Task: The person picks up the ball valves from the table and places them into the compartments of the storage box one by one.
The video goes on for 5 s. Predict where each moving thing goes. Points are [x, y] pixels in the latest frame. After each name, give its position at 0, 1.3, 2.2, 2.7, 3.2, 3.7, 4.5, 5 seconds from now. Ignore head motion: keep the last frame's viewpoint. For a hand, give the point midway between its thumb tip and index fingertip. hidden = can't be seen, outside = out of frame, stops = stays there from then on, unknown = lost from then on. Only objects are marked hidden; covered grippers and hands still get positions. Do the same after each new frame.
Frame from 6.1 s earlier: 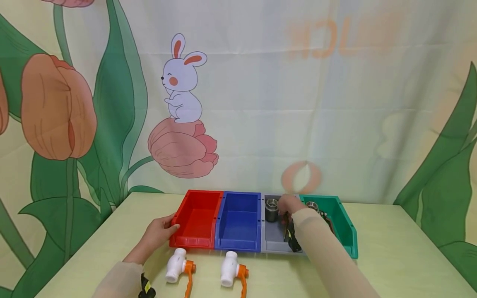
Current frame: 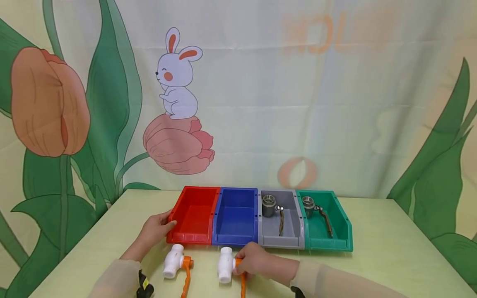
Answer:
white plastic ball valve with orange handle: [229, 266] [234, 220] [235, 190] [236, 184] [236, 184] [235, 189] [233, 197] [231, 198]
right hand: [230, 259] [232, 215] [232, 189] [234, 184] [234, 185] [234, 191] [232, 195] [231, 196]

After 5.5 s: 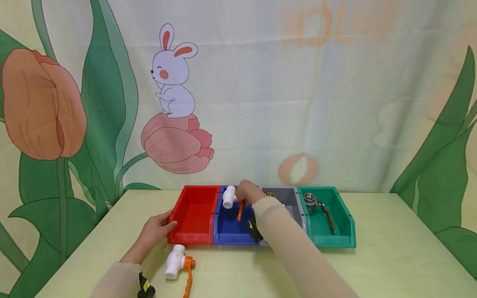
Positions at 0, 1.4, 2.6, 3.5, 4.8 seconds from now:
white plastic ball valve with orange handle: [233, 198] [233, 203] [232, 210] stops

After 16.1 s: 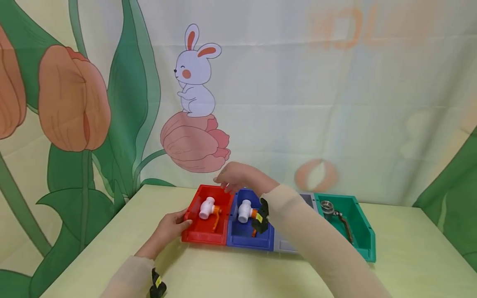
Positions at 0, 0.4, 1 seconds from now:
right hand: [212, 179] [227, 194] [255, 237]

